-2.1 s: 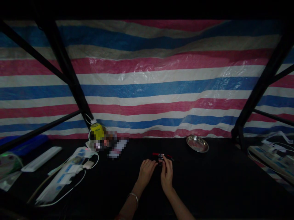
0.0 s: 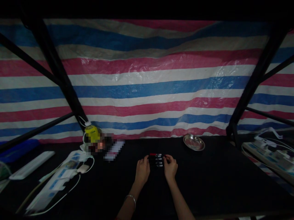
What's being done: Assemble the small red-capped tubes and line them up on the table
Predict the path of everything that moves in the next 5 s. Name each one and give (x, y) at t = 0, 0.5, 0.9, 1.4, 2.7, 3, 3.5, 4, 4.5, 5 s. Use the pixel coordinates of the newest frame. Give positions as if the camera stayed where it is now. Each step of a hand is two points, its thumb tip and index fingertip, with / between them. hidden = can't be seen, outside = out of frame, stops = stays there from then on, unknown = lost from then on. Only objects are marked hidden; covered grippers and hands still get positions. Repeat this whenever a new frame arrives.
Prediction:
black tube with white label: (156, 158) (156, 158) (150, 156) (147, 155) (155, 160) (155, 158) stops
left hand: (147, 161)/(149, 156) (147, 162)/(149, 157) (146, 160)/(145, 155) (146, 159)/(146, 155) (148, 160)/(150, 157) (148, 160)/(151, 158) (148, 161)/(151, 159) (148, 160)/(150, 159) (153, 164)/(154, 160) (163, 180)/(161, 170)
right hand: (165, 157)/(165, 156) (162, 157)/(162, 155) (154, 156)/(152, 153) (150, 153)/(148, 149) (161, 159)/(160, 159) (163, 158)/(161, 157) (171, 160)/(172, 156) (173, 158)/(172, 159) (175, 160)/(173, 160) (167, 168)/(166, 168)

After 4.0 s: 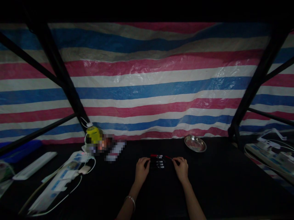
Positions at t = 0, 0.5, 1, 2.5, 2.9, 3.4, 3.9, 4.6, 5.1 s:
left hand: (149, 161)/(151, 160) (154, 165)/(155, 161) (164, 182)/(162, 171) (156, 171)/(157, 174) (152, 167)/(155, 169) (148, 165)/(152, 166) (151, 167)/(153, 172) (153, 175)/(155, 167) (150, 162)/(147, 157)
right hand: (174, 160)/(173, 160) (176, 161)/(174, 161) (168, 169)/(167, 169) (157, 177)/(156, 170) (156, 177)/(155, 169) (151, 178)/(150, 177) (149, 179)/(148, 179) (149, 180)/(144, 178) (167, 156)/(165, 155)

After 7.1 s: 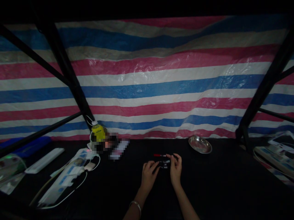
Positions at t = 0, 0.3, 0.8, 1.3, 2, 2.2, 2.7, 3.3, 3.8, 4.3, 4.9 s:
left hand: (158, 166)/(159, 161) (159, 167)/(159, 162) (159, 167)/(160, 163) (156, 164)/(159, 161) (152, 158)/(154, 157) (152, 159)/(154, 157) (152, 160)/(155, 157) (151, 160)/(155, 158) (150, 161)/(155, 158) (152, 160)/(155, 157) (152, 158)/(154, 157)
right hand: (172, 157)/(173, 155) (171, 157)/(173, 156) (166, 161)/(166, 158) (168, 159)/(168, 155) (169, 160)/(168, 160) (169, 161)/(168, 160) (170, 159)/(170, 160) (177, 158)/(175, 155) (172, 158)/(171, 157) (174, 158)/(171, 158) (169, 158)/(168, 158)

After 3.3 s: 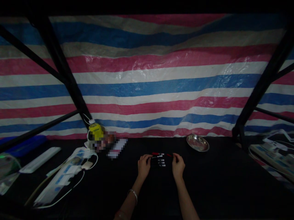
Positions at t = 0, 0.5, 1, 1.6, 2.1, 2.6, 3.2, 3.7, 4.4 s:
right hand: (174, 156)/(173, 154) (170, 157)/(169, 155) (172, 156)/(169, 156) (167, 156)/(166, 156) (158, 162)/(155, 161) (157, 164)/(154, 164) (156, 165)/(153, 165) (156, 165)/(153, 165) (157, 166)/(154, 167)

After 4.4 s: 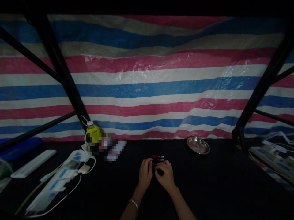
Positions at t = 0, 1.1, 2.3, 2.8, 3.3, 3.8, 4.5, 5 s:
left hand: (150, 163)/(153, 161) (154, 167)/(153, 157) (154, 162)/(151, 152) (151, 161)/(150, 154) (153, 164)/(155, 158) (155, 165)/(157, 159) stops
right hand: (157, 170)/(155, 170) (157, 170)/(153, 162) (168, 155)/(169, 154) (165, 156)/(167, 153) (163, 154)/(165, 151) (162, 153)/(163, 150) (168, 155)/(169, 152) (164, 159)/(163, 156)

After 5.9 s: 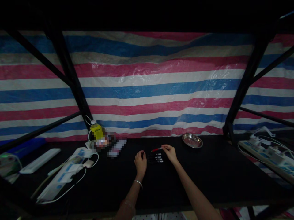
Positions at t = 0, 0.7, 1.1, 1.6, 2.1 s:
left hand: (145, 153)/(145, 151) (155, 157)/(155, 151) (155, 157)/(156, 152) (152, 156)/(152, 150) (153, 156)/(153, 152)
right hand: (162, 147)/(161, 146) (165, 152)/(162, 149) stops

